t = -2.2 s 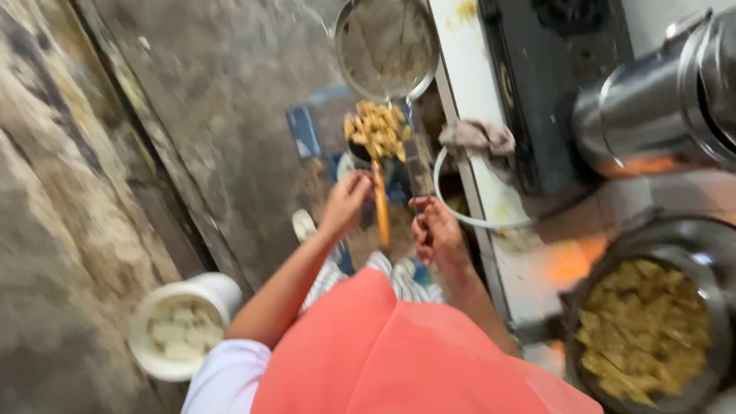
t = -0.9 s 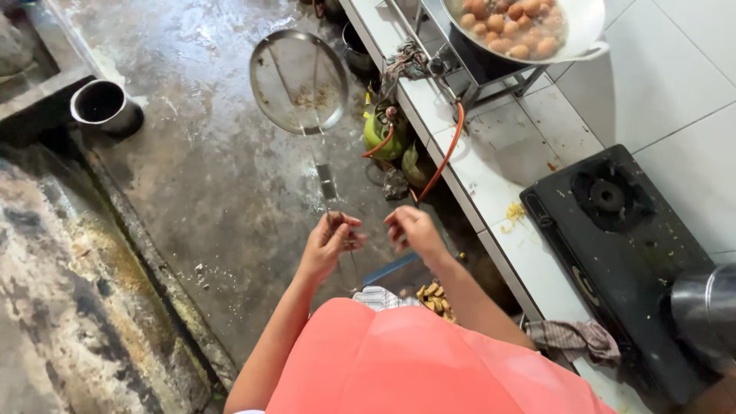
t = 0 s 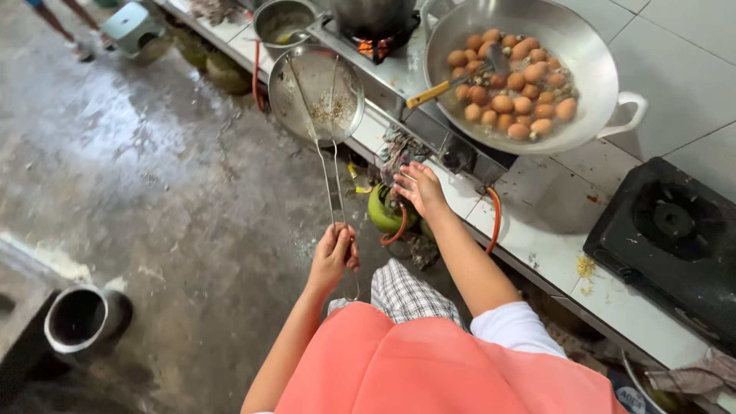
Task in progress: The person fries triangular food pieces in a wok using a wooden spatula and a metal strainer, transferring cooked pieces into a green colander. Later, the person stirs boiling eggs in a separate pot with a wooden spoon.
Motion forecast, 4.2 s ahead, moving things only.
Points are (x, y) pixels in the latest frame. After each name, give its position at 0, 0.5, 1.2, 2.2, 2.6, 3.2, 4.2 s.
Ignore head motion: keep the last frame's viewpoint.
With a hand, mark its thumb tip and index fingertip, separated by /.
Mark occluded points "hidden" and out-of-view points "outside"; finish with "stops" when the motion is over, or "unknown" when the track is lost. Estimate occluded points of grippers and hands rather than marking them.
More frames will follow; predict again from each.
metal mesh strainer with wire handle: (319, 101) (357, 11) outside outside outside outside outside
metal spoon with wooden handle: (459, 80) (462, 85) (508, 70) (497, 77) (483, 81) (484, 94) (461, 108)
left hand: (344, 233)/(351, 236) (361, 139)/(366, 145) (394, 58)/(396, 67) (410, 54)/(411, 62) (411, 53)/(412, 62) (396, 47)/(395, 56) (396, 60)/(397, 69)
right hand: (412, 166)/(412, 167) (425, 104)/(423, 107) (474, 109)/(468, 117) (459, 108)/(454, 114) (446, 116)/(448, 120) (464, 130)/(475, 141) (444, 137)/(457, 138)

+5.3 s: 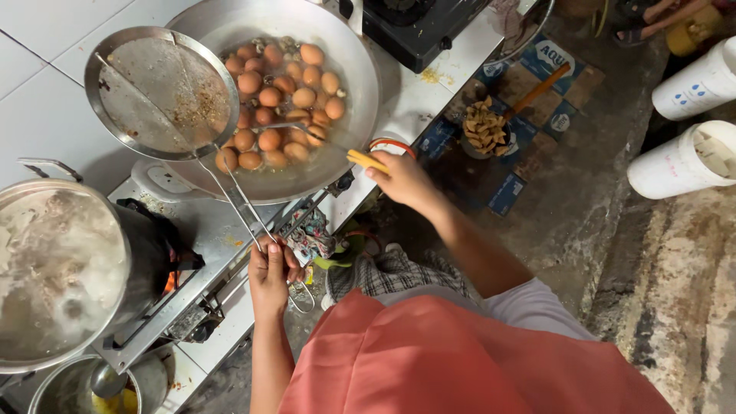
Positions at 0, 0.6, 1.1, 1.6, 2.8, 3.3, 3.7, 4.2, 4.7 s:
metal mesh strainer with wire handle: (167, 100) (168, 100) (171, 100) (176, 101) (177, 99) (172, 121) (171, 142) (167, 156) (176, 148)
metal spoon with wooden handle: (331, 143) (332, 152) (351, 98) (357, 81) (365, 121) (348, 134) (339, 131) (301, 124) (313, 105)
left hand: (271, 244)/(282, 243) (272, 245)/(283, 244) (272, 243)/(283, 242) (273, 243)/(283, 242) (271, 241)/(279, 240) (268, 252)/(279, 252) (275, 264)/(282, 267) (283, 269)/(290, 269) (294, 257)/(303, 258)
right hand: (366, 169)/(367, 156) (374, 181)/(375, 174) (379, 131)/(386, 134) (375, 125)/(379, 111) (403, 162)/(403, 140) (392, 172)/(390, 150) (377, 164)/(371, 143) (349, 160)/(343, 140) (363, 140)/(357, 120)

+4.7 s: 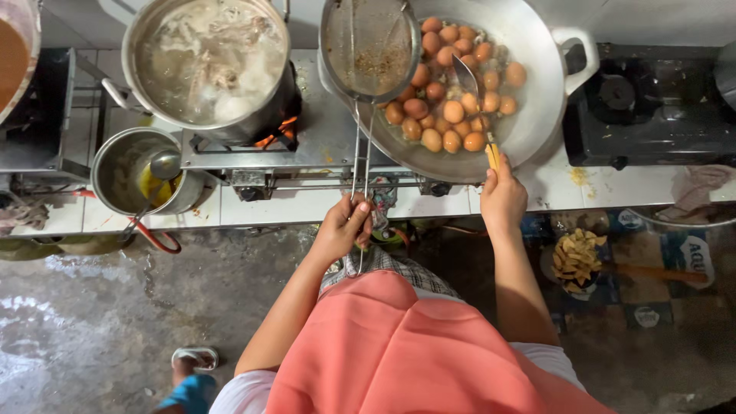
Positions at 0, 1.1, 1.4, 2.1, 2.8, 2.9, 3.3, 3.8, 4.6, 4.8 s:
metal mesh strainer with wire handle: (369, 54) (360, 47) (360, 42) (368, 39) (404, 34) (405, 30) (393, 24) (410, 32) stops
metal spoon with wooden handle: (481, 113) (462, 135) (461, 143) (455, 154) (482, 185) (484, 183) (463, 168) (460, 159) (491, 152) (495, 128)
left hand: (365, 204)/(369, 211) (368, 200)/(374, 206) (355, 194)/(360, 202) (345, 192)/(349, 198) (361, 183)/(365, 190) (361, 181)/(365, 188) (359, 177)/(364, 184) (366, 184)/(370, 190) stops
right hand: (490, 172)/(502, 153) (488, 186)/(493, 170) (489, 199)/(495, 182) (479, 212)/(487, 195) (502, 227)/(509, 205) (503, 227)/(509, 204) (476, 218)/(482, 192) (465, 200)/(474, 176) (515, 199)/(523, 183) (505, 188)/(518, 171)

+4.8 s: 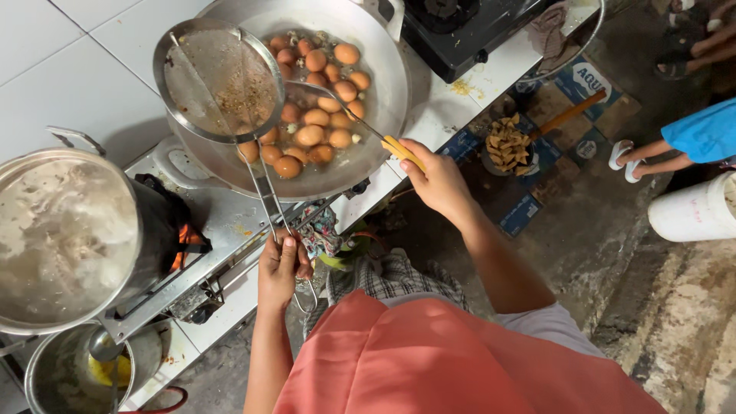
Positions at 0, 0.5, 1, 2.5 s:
metal mesh strainer with wire handle: (222, 89) (213, 103) (211, 105) (191, 114)
metal spoon with wooden handle: (359, 121) (341, 139) (344, 134) (392, 57)
left hand: (289, 237)/(296, 239) (281, 252)/(288, 253) (280, 255)/(288, 256) (289, 252)/(296, 252)
right hand: (403, 163)/(403, 142) (382, 176)/(381, 156) (384, 170)/(385, 152) (421, 93)/(424, 80)

